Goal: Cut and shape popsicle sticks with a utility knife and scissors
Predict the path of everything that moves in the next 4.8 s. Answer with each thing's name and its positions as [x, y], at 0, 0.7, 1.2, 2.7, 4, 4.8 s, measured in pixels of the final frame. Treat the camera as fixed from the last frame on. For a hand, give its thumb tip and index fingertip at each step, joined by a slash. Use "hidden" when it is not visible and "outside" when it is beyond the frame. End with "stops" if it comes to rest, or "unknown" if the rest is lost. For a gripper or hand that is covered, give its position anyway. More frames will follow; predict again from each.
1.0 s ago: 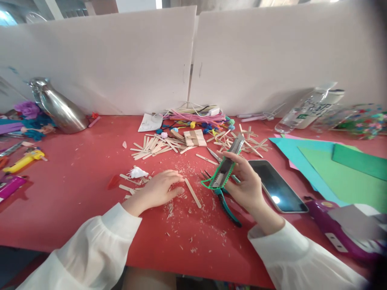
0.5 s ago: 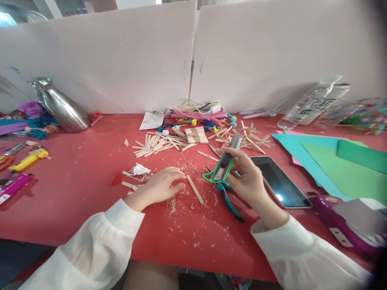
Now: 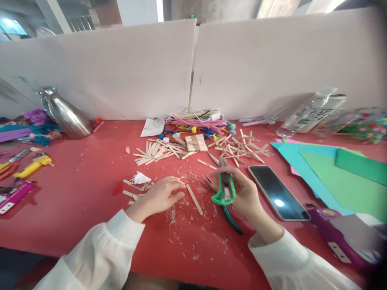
green and black utility knife: [226, 182] [232, 190] [223, 189] [234, 210] [226, 223] [219, 217]
wooden popsicle stick: [195, 199] [195, 199] [195, 199] [195, 199] [192, 206] [194, 212]
left hand: [185, 194]/[187, 190] [146, 164]/[147, 175] [137, 208]/[136, 194] [151, 223]/[148, 187] [181, 258]/[193, 207] [181, 258]/[192, 213]
right hand: [215, 187]/[217, 175] [216, 185]/[213, 178] [204, 185]/[204, 179] [211, 201]/[211, 194] [201, 206]/[201, 202] [200, 206]/[200, 207]

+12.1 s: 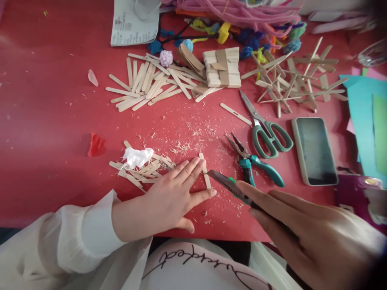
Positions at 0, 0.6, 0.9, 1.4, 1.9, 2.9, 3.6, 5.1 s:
green and black utility knife: [257, 206] [265, 205] [263, 211] [258, 205] [260, 206] [263, 209] [262, 204] [268, 205]
right hand: [263, 212]/[234, 186] [258, 206]/[238, 189] [266, 216]/[242, 187] [261, 207]/[233, 180] unknown

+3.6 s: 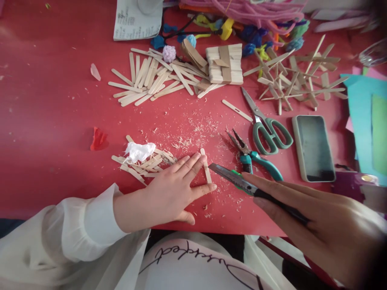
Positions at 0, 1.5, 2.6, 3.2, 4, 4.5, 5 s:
right hand: [265, 200]/[241, 172] [258, 186]/[238, 179] [258, 202]/[240, 180] [262, 204]/[244, 178] [266, 204]/[248, 177] [264, 204]/[245, 176] unknown

